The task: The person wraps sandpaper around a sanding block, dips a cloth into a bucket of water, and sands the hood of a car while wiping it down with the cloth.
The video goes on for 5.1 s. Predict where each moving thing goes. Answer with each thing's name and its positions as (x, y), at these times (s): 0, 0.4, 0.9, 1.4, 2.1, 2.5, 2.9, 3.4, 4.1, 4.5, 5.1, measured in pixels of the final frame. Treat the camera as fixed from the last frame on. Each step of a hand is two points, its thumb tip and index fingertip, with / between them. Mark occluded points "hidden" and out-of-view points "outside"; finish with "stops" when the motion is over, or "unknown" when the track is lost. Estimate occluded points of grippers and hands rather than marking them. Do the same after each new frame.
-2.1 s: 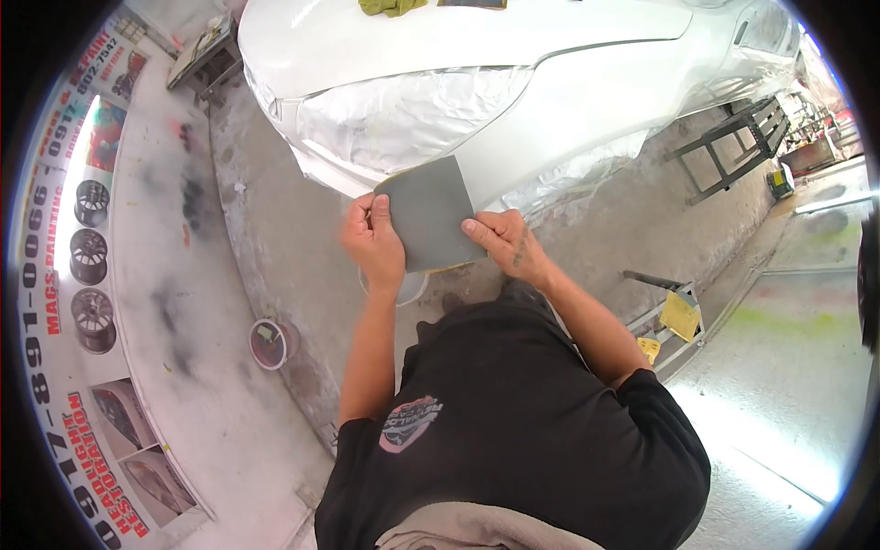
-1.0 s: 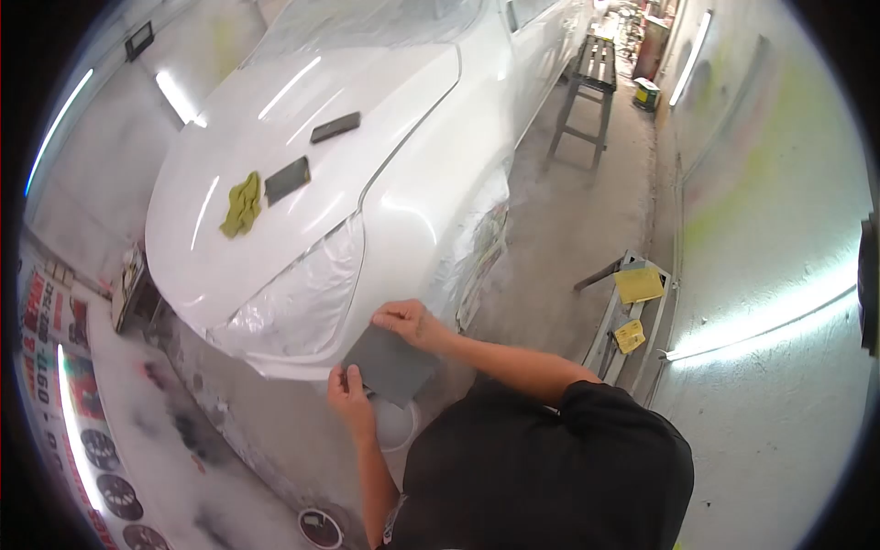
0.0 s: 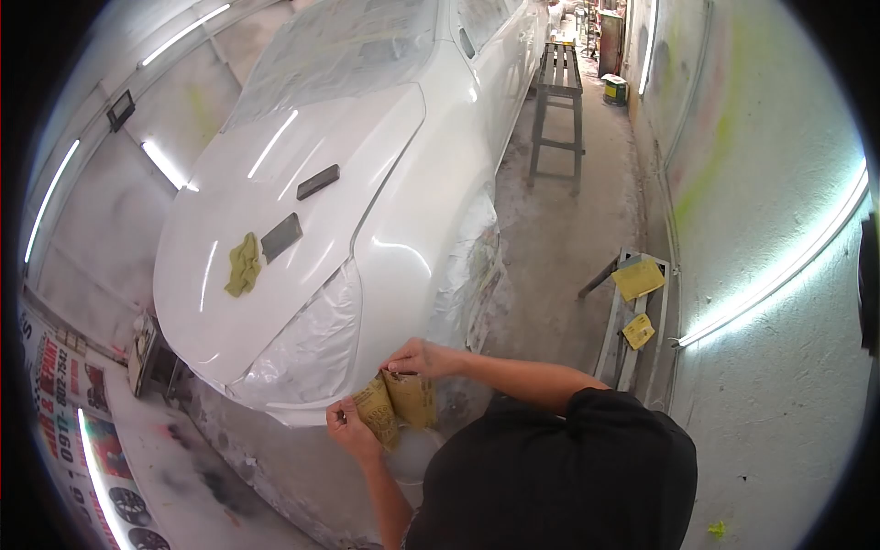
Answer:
grey sandpaper sheet with yellow backing: (395, 404) (392, 402) (403, 399) (389, 402) (392, 407) (399, 404) (393, 385) (390, 376) (332, 399) (353, 382) (345, 387)
left hand: (345, 399)/(350, 404) (346, 401)/(349, 404) (384, 395)/(375, 389) (384, 399)/(382, 404) (389, 402)/(389, 402) (379, 399)/(379, 400) (386, 398)/(384, 390) (372, 403)/(369, 392) (324, 417)/(321, 403) (327, 409)/(332, 390) (333, 410)/(332, 396)
right hand: (390, 371)/(381, 368) (396, 376)/(384, 367) (387, 376)/(392, 373) (393, 402)/(400, 398) (391, 396)/(397, 393) (392, 387)/(397, 381) (404, 376)/(402, 370) (404, 358)/(400, 350) (409, 308)/(402, 305) (377, 368)/(377, 366) (370, 376)/(364, 360)

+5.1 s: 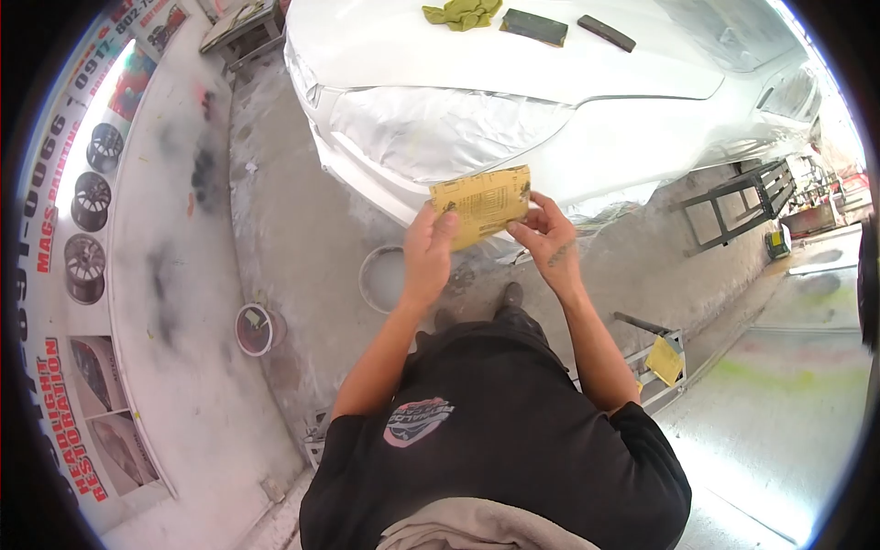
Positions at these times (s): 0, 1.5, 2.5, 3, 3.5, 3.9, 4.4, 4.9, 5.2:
grey sandpaper sheet with yellow backing: (481, 205) (407, 204) (414, 125) (360, 132) (333, 172) (322, 188) (394, 223) (446, 239) (455, 246)
dark sanding block: (606, 33) (606, 33) (451, 114) (381, 138) (350, 186) (338, 203) (406, 234) (453, 250) (468, 245)
left hand: (451, 213)/(460, 198) (393, 214)/(385, 192) (417, 141)/(407, 122) (367, 146)/(358, 124) (329, 201)/(341, 174) (325, 222)/(330, 193) (387, 249)/(402, 225) (439, 271)/(448, 241) (458, 267)/(466, 246)
right hand: (514, 221)/(518, 201) (531, 85)/(532, 71) (452, 122)/(452, 88) (378, 151)/(382, 116) (335, 210)/(347, 174) (324, 236)/(335, 190) (391, 266)/(414, 221) (444, 283)/(466, 243) (443, 289)/(479, 257)

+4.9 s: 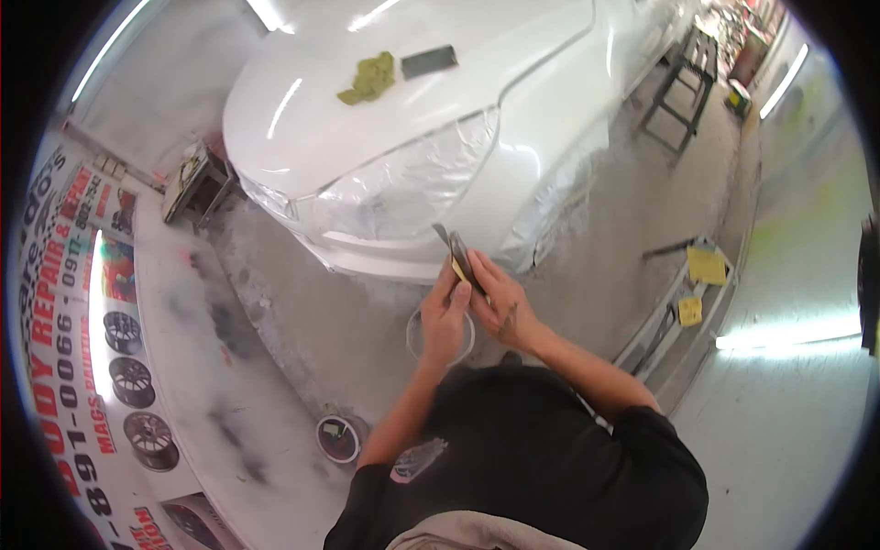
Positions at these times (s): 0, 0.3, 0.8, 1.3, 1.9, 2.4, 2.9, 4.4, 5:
grey sandpaper sheet with yellow backing: (455, 257) (465, 259) (550, 258) (642, 249) (626, 262) (641, 257) (664, 222) (466, 219) (430, 230)
dark sanding block: (466, 264) (493, 255) (581, 258) (676, 243) (696, 318) (707, 313) (714, 243) (472, 205) (435, 203)
small yellow sandpaper piece: (690, 311) (690, 311) (690, 311) (690, 311) (690, 309) (698, 304) (682, 247) (479, 194) (431, 202)
left hand: (463, 284)/(458, 259) (476, 273)/(474, 256) (551, 271)/(553, 260) (639, 242)/(639, 243) (626, 255)/(624, 258) (641, 251)/(638, 252) (660, 213)/(661, 212) (471, 226)/(466, 210) (434, 234)/(430, 225)
right hand: (472, 291)/(471, 251) (474, 297)/(487, 256) (554, 292)/(570, 266) (657, 256)/(657, 251) (686, 318)/(685, 330) (695, 315)/(694, 319) (694, 254)/(690, 251) (485, 234)/(484, 194) (453, 236)/(439, 203)

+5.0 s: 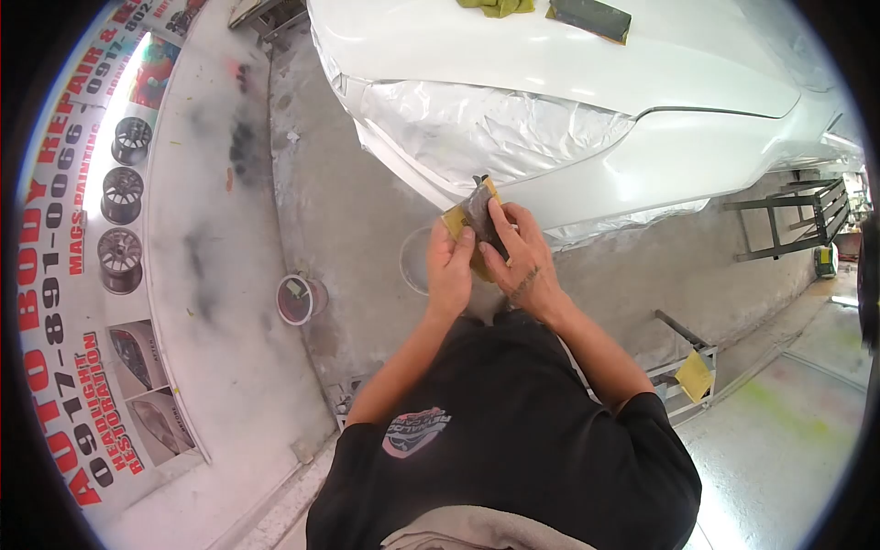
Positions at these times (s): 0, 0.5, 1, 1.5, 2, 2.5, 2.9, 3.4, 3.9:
grey sandpaper sheet with yellow backing: (466, 224) (391, 222) (297, 197) (267, 205) (351, 210) (377, 161) (370, 179) (422, 289) (415, 369)
dark sanding block: (484, 220) (399, 205) (299, 198) (268, 205) (353, 210) (378, 161) (370, 179) (422, 289) (415, 369)
small yellow sandpaper piece: (488, 188) (336, 239) hidden hidden hidden hidden hidden hidden hidden
left hand: (468, 230)/(471, 214) (378, 244)/(396, 213) (304, 237)/(298, 208) (279, 233)/(256, 195) (348, 235)/(326, 174) (250, 166)/(258, 104) (80, 136)/(88, 135) (71, 196)/(72, 235) (65, 235)/(73, 217)
right hand: (487, 247)/(494, 203) (404, 238)/(408, 201) (287, 235)/(300, 209) (269, 229)/(264, 202) (341, 222)/(374, 170) (368, 160)/(399, 134) (361, 182)/(389, 166) (413, 286)/(436, 283) (413, 362)/(424, 365)

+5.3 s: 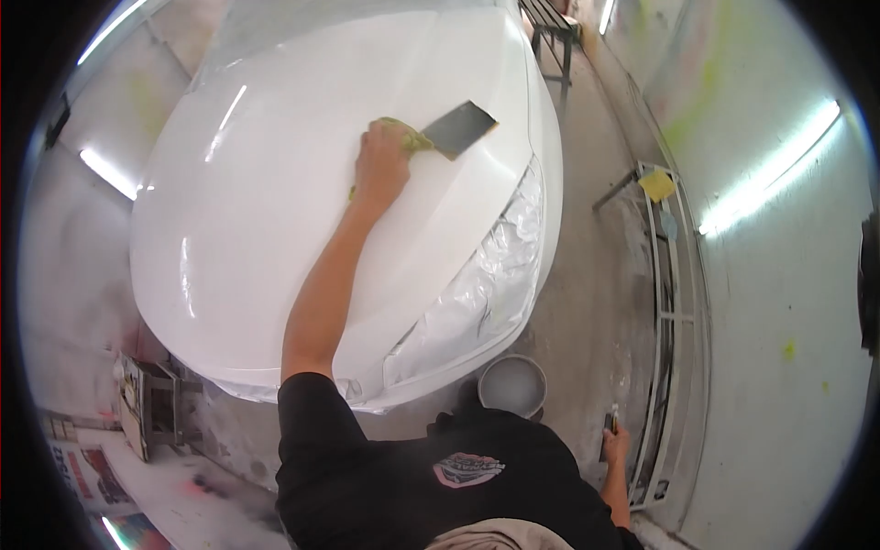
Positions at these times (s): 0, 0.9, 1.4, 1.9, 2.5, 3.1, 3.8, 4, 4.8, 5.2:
grey sandpaper sheet with yellow backing: (609, 430) (527, 397) (536, 404) (545, 411) (550, 394) (279, 292) (273, 281) (246, 309) (192, 242) (192, 223)
dark sanding block: (609, 430) (527, 397) (536, 404) (545, 411) (550, 394) (279, 292) (276, 282) (248, 308) (193, 243) (193, 223)
green cloth: (395, 139) (506, 403) (516, 404) (529, 404) (340, 283) (164, 311) (194, 253) (164, 291) (143, 278) (142, 281)
left hand: (403, 150)/(405, 132) (511, 403)/(507, 398) (495, 401)/(493, 398) (530, 407)/(531, 406) (380, 297)/(365, 273) (175, 305)/(165, 295) (210, 264)/(204, 246) (174, 288)/(169, 278) (150, 283)/(147, 269) (149, 284)/(145, 271)
right hand: (605, 430)/(613, 421) (526, 397)/(532, 396) (510, 396)/(508, 402) (543, 409)/(547, 403) (552, 388)/(559, 369) (299, 308)/(273, 284) (285, 294)/(259, 276) (253, 325)/(230, 310) (191, 248)/(190, 235) (192, 229)/(191, 217)

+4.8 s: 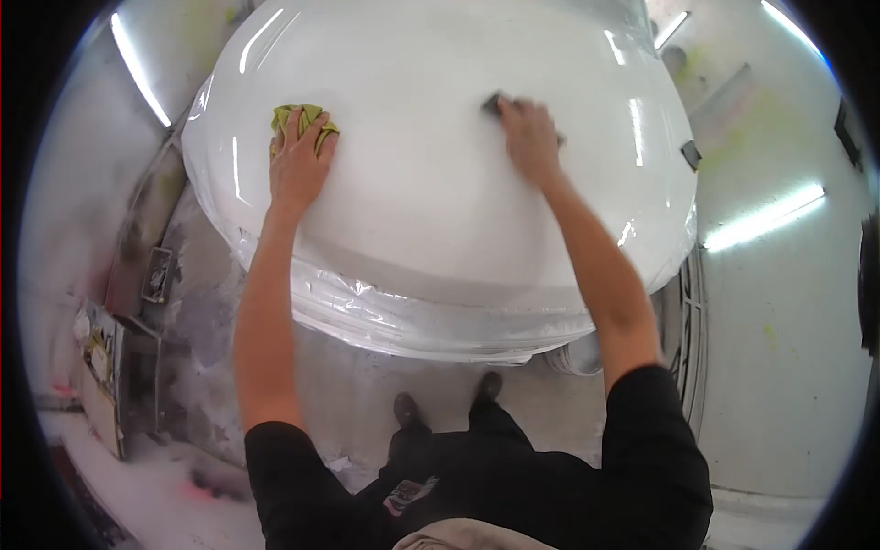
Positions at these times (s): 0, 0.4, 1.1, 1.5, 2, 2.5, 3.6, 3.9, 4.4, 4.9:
grey sandpaper sheet with yellow backing: (512, 115) (495, 93) (494, 180) (499, 148) (481, 228) (481, 271) (496, 169) (496, 96) (502, 71) (501, 44)
dark sanding block: (516, 117) (497, 94) (497, 182) (503, 151) (483, 231) (484, 273) (499, 170) (500, 97) (505, 73) (505, 47)
green cloth: (304, 126) (294, 131) (284, 142) (281, 143) (281, 145) (281, 145) (289, 119) (292, 116) (302, 96) (316, 60)
left hand: (331, 136)/(322, 115) (321, 139)/(312, 117) (309, 148)/(300, 126) (310, 149)/(301, 126) (310, 147)/(300, 123) (312, 148)/(300, 125) (316, 129)/(309, 107) (316, 129)/(311, 107) (325, 108)/(319, 89) (334, 71)/(331, 55)
right hand: (507, 121)/(503, 104) (492, 99)/(484, 84) (489, 189)/(480, 171) (497, 154)/(489, 133) (483, 241)/(477, 218) (475, 278)/(472, 256) (502, 181)/(492, 157) (498, 100)/(492, 86) (501, 76)/(497, 64) (497, 45)/(495, 37)

